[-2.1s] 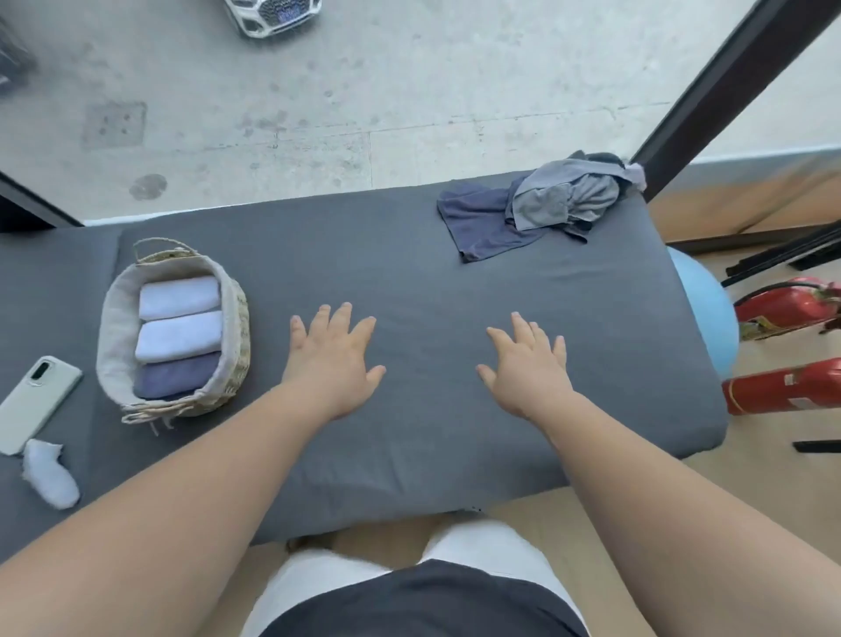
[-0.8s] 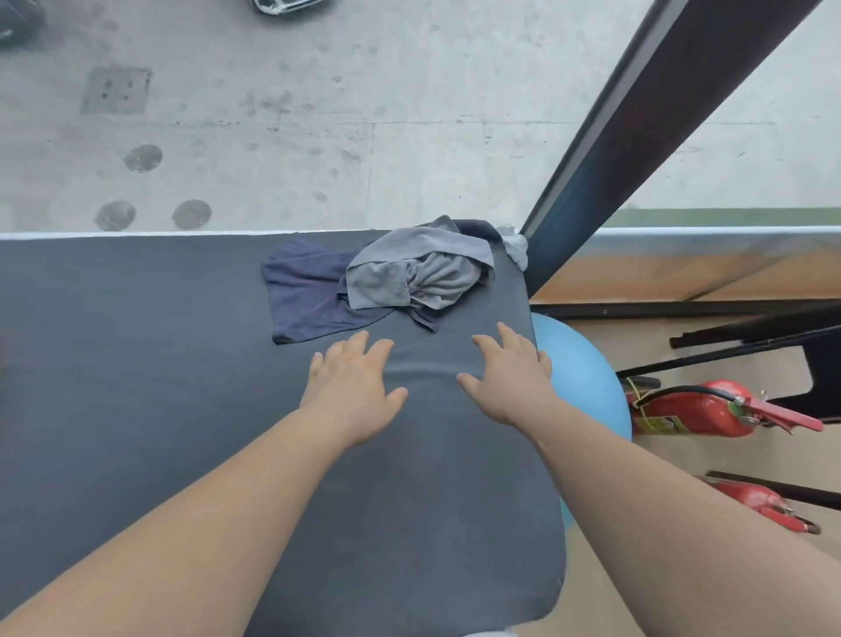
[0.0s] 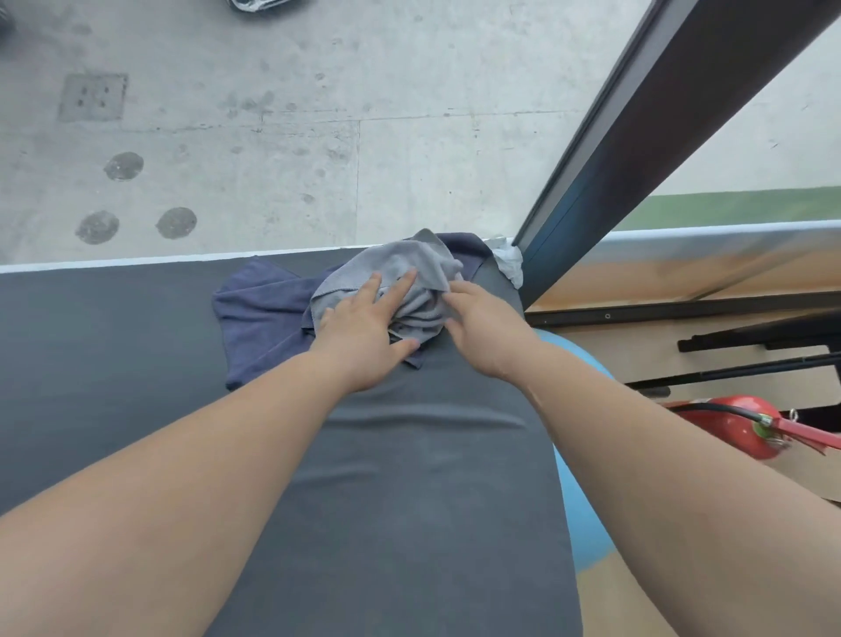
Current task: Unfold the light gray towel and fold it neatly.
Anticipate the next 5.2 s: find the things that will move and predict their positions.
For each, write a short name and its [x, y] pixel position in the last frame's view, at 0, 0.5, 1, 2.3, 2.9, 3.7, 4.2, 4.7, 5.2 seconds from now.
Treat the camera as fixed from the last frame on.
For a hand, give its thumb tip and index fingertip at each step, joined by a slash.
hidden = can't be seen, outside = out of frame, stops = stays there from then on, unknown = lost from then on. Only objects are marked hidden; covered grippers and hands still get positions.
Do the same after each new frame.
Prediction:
light gray towel: [394, 286] [400, 480] outside outside [386, 574] [359, 547] [370, 549] [345, 546] [339, 539]
left hand: [417, 339]/[412, 271] [374, 473]/[384, 487] outside outside [313, 476]/[299, 477] [205, 571]/[176, 549] [174, 596]/[170, 609] [104, 493]/[103, 489] [116, 595]/[88, 605]
right hand: [451, 320]/[447, 316] [464, 538]/[436, 498] outside outside [481, 452]/[490, 463] [398, 544]/[417, 483] [263, 578]/[287, 515] [263, 578]/[291, 511] [258, 581]/[292, 508]

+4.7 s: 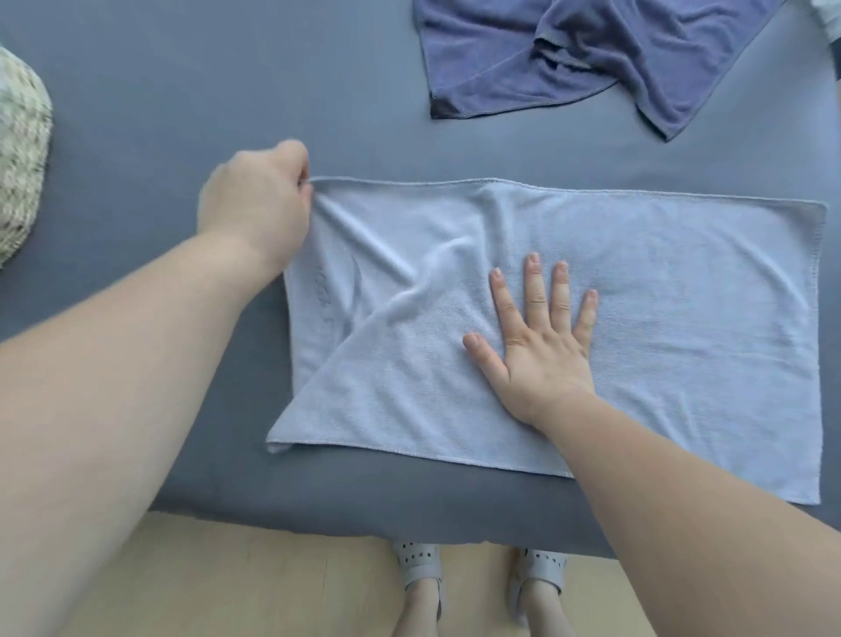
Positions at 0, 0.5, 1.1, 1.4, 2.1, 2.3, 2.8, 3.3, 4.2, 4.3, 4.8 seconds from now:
light gray towel: [552, 331] [540, 324] [521, 328] [510, 331] [479, 323] [480, 325] [477, 335] [525, 343] [689, 341] [708, 340] [725, 343]
left hand: [300, 179]/[295, 180] [293, 322]/[261, 328] [281, 369]/[240, 377] [269, 397]/[237, 398] [262, 412]/[240, 415] [261, 415]/[242, 432] [245, 424]/[227, 435] [331, 428]/[329, 420] [715, 443]/[722, 432] [756, 447]/[766, 433] [811, 464]/[814, 467]
right hand: [470, 331]/[500, 269] [462, 334]/[497, 270] [423, 329]/[442, 262] [394, 345]/[413, 278] [242, 299]/[265, 232] [230, 297]/[275, 223] [213, 288]/[285, 232] [356, 218]/[365, 205] outside/[729, 181] outside/[780, 180] outside

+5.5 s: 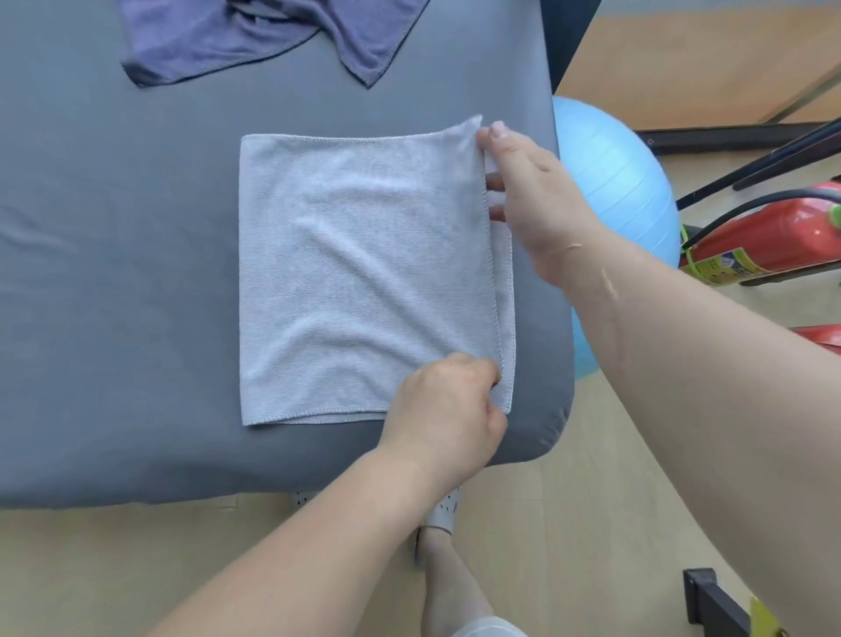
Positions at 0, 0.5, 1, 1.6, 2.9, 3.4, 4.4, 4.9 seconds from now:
light gray towel: [376, 276] [382, 277] [390, 275] [400, 274] [399, 289] [403, 287] [384, 327] [380, 344]
left hand: [486, 392]/[491, 383] [491, 393]/[500, 386] [506, 410]/[510, 408] [388, 330]/[354, 278] [377, 234]/[319, 148] [315, 158]/[306, 144] [236, 316]/[254, 314] [235, 393]/[252, 401]
right hand: [490, 126]/[460, 153] [498, 167]/[496, 200] [511, 177]/[495, 179] [428, 265]/[469, 200] [434, 215]/[480, 148] [473, 161]/[473, 137] [495, 334]/[480, 325] [507, 411]/[481, 407]

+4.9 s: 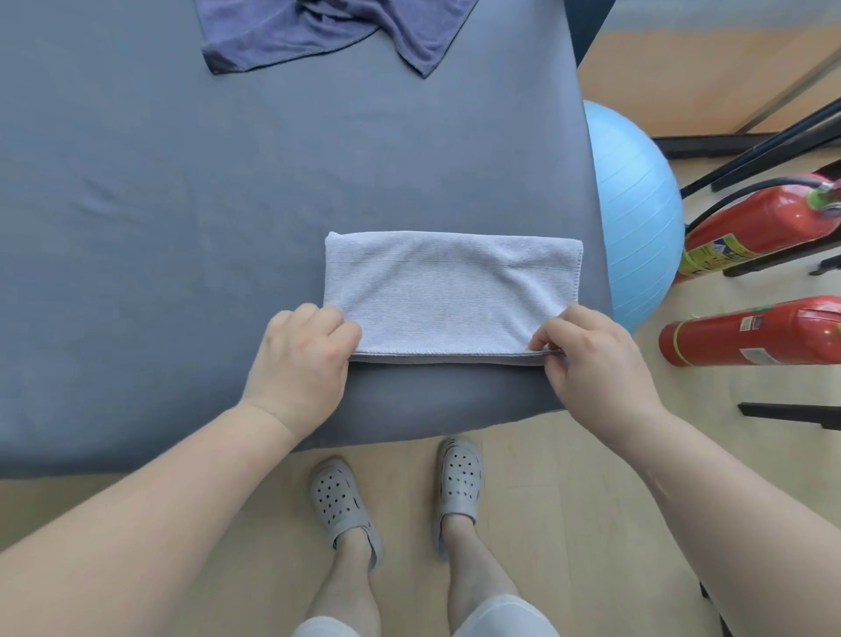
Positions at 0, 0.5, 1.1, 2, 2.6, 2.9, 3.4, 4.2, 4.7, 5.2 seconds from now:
light gray towel: [451, 297] [453, 300] [452, 302] [456, 303] [446, 303] [456, 302] [450, 304] [402, 312] [474, 313] [483, 302]
left hand: [316, 345]/[333, 353] [358, 359]/[341, 367] [432, 309]/[387, 235] [439, 301]/[387, 225] [427, 301]/[359, 231] [373, 279]/[319, 249] [367, 267]/[342, 256] [286, 294]/[289, 275] [514, 253]/[507, 225] [489, 288]/[464, 229]
right hand: [565, 356]/[543, 352] [557, 365]/[549, 359] [460, 310]/[478, 245] [495, 276]/[538, 211] [477, 289]/[522, 226] [425, 304]/[465, 239] [410, 305]/[459, 235] [385, 310]/[427, 237] [554, 275]/[547, 246] [524, 287]/[525, 264]

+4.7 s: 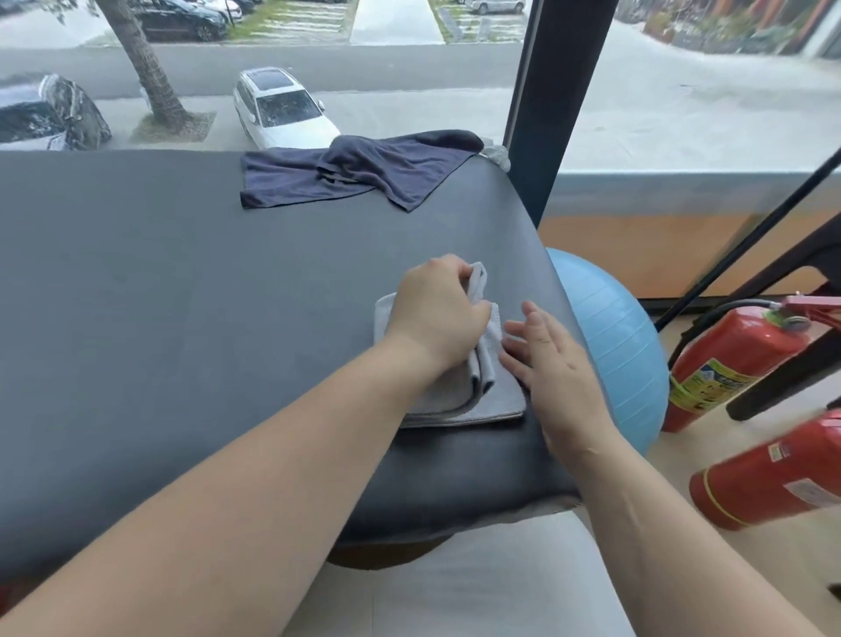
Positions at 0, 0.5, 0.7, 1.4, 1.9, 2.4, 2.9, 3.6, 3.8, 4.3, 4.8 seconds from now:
light gray towel: [453, 368] [461, 355] [458, 358] [445, 366] [400, 391] [401, 389] [398, 350] [409, 375] [413, 374] [405, 380] [403, 378]
left hand: [485, 297]/[476, 277] [464, 328]/[438, 284] [490, 375]/[446, 294] [450, 370]/[401, 291] [390, 400]/[362, 311] [393, 403]/[369, 339] [370, 332]/[358, 310] [394, 365]/[387, 305] [406, 339]/[390, 290] [401, 353]/[373, 301] [404, 371]/[383, 314]
right hand: [528, 318]/[520, 304] [502, 339]/[499, 316] [507, 348]/[501, 328] [453, 354]/[449, 310] [422, 371]/[442, 325] [421, 396]/[417, 331] [432, 356]/[443, 313] [414, 455]/[433, 367] [422, 435]/[435, 360] [413, 337]/[418, 283] [412, 358]/[412, 314]

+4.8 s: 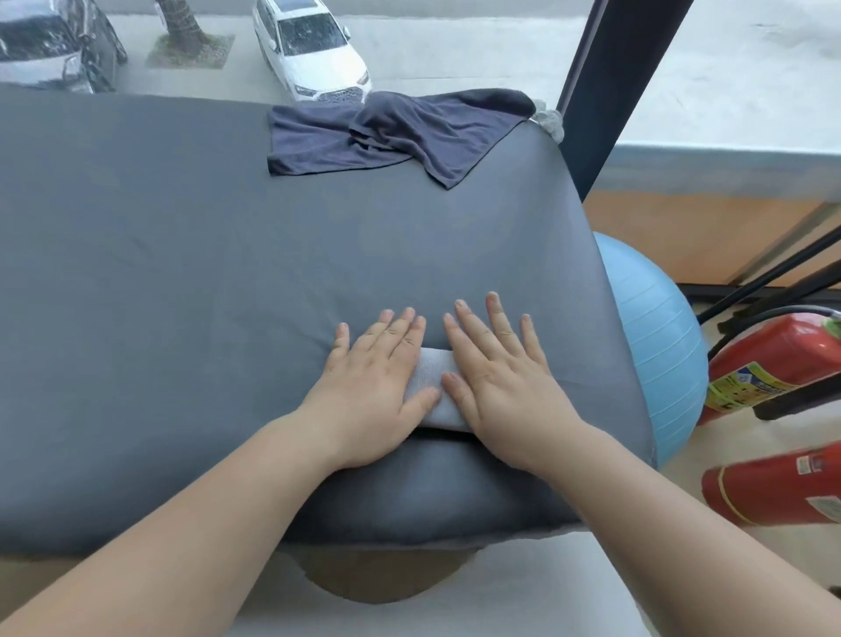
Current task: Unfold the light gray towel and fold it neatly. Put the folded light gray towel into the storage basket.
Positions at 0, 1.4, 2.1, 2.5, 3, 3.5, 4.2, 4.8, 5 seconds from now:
light gray towel: [436, 387] outside outside outside outside outside outside outside outside
left hand: [440, 384]/[419, 315] outside outside outside outside outside outside outside outside
right hand: [448, 370]/[449, 316] outside outside outside outside outside outside outside outside

